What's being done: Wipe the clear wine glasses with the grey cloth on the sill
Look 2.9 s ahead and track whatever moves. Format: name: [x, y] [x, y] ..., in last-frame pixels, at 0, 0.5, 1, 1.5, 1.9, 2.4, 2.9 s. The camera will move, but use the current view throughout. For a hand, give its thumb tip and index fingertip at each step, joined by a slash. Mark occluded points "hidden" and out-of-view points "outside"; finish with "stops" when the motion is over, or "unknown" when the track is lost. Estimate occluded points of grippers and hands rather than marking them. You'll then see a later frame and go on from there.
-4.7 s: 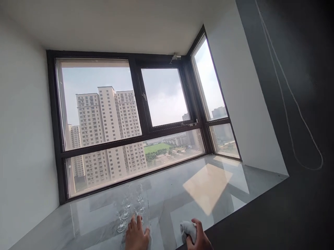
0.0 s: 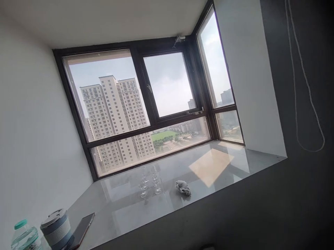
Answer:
grey cloth: [183, 187] [183, 187] [183, 187] [181, 185] [178, 187] [178, 183] [188, 181]
clear wine glass: [157, 183] [157, 183] [157, 183] [156, 184] [159, 185] [169, 186] [175, 184]

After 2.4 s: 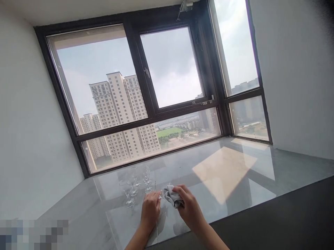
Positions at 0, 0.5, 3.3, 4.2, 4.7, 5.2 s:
grey cloth: [172, 196] [187, 193] [212, 188] [211, 196] [206, 196] [199, 191]
clear wine glass: [162, 194] [170, 192] [177, 171] stops
clear wine glass: [148, 181] [148, 181] [148, 181] [146, 180] [150, 179] [169, 177]
left hand: [158, 198]/[162, 194] [164, 201]/[168, 196] [164, 179]/[162, 175] [149, 182]/[139, 181] [150, 183]/[148, 180] [170, 182]/[168, 174]
right hand: [181, 204]/[171, 193] [197, 200]/[186, 189] [217, 191]/[214, 171] [212, 191]/[212, 180] [204, 199]/[204, 184] [208, 199]/[201, 180]

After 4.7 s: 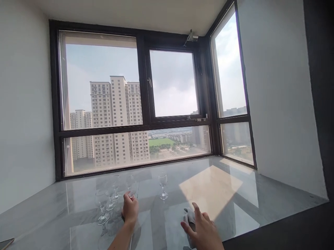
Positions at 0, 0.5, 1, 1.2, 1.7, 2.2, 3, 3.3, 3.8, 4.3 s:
grey cloth: [190, 219] [182, 211] [181, 208] [192, 202] [186, 210] [186, 221] [196, 203] [178, 213] [189, 213] [185, 214]
clear wine glass: [132, 190] [153, 191] [174, 210] [178, 211] [174, 201] [180, 220] [173, 202] [171, 201] [163, 200] [164, 197]
left hand: [131, 195]/[130, 192] [153, 197]/[153, 188] [165, 211]/[172, 203] [168, 213]/[173, 203] [165, 210]/[168, 199] [168, 220]/[177, 212] [170, 213]/[172, 207] [171, 211]/[173, 203] [167, 202]/[163, 203] [162, 206]/[163, 207]
right hand: [187, 222]/[189, 204] [191, 221]/[186, 198] [190, 215]/[186, 193] [198, 210]/[196, 191] [191, 216]/[189, 196] [197, 228]/[185, 201] [198, 210]/[199, 195] [178, 217]/[182, 201] [195, 221]/[192, 204] [194, 222]/[187, 205]

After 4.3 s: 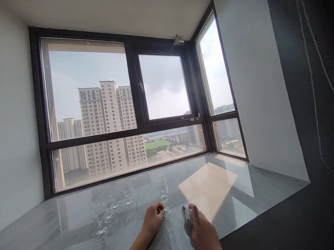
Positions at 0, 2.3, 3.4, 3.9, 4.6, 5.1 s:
grey cloth: [187, 215] [184, 220] [197, 206] [184, 220] [196, 218] [189, 216]
clear wine glass: [99, 222] [110, 203] [190, 222] [175, 211] [188, 224] [173, 207]
left hand: [164, 210]/[165, 211] [117, 215]/[114, 205] [180, 224]/[186, 211] [177, 216]/[178, 214] [182, 227]/[187, 216] [174, 216]/[175, 215]
right hand: [196, 222]/[188, 205] [188, 227]/[184, 208] [203, 211]/[200, 196] [187, 223]/[188, 208] [200, 224]/[197, 205] [192, 217]/[195, 208]

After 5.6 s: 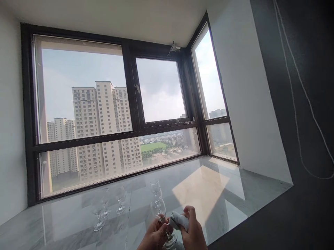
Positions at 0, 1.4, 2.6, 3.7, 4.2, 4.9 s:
grey cloth: [179, 222] [184, 220] [181, 221] [170, 232] [160, 242] [166, 235]
clear wine glass: [162, 219] hidden [161, 211] stops
clear wine glass: [98, 216] [98, 216] [97, 215] [154, 222] [154, 242] [153, 232]
right hand: [182, 226]/[183, 213] [185, 220]/[188, 212] [183, 221]/[186, 212] [170, 238]/[172, 220] outside/[162, 236] [168, 234]/[171, 222]

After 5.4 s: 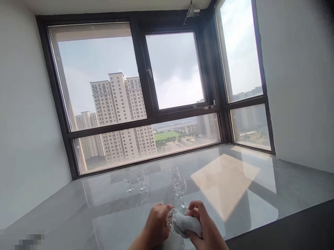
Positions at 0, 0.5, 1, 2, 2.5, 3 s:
grey cloth: [186, 224] [207, 208] [207, 207] [207, 207] [204, 209] [185, 225]
clear wine glass: [174, 220] [158, 196] [161, 188] [163, 184] stops
clear wine glass: [141, 180] [141, 180] [141, 180] [139, 178] [149, 183] [172, 210]
left hand: [168, 220]/[174, 215] [162, 199]/[161, 191] [165, 194]/[162, 194] [142, 184]/[137, 180] [155, 186]/[154, 181] [173, 211]/[172, 215]
right hand: [189, 231]/[190, 211] [208, 207]/[211, 201] [209, 207]/[210, 200] [208, 208]/[209, 200] [206, 211]/[206, 203] [196, 239]/[184, 221]

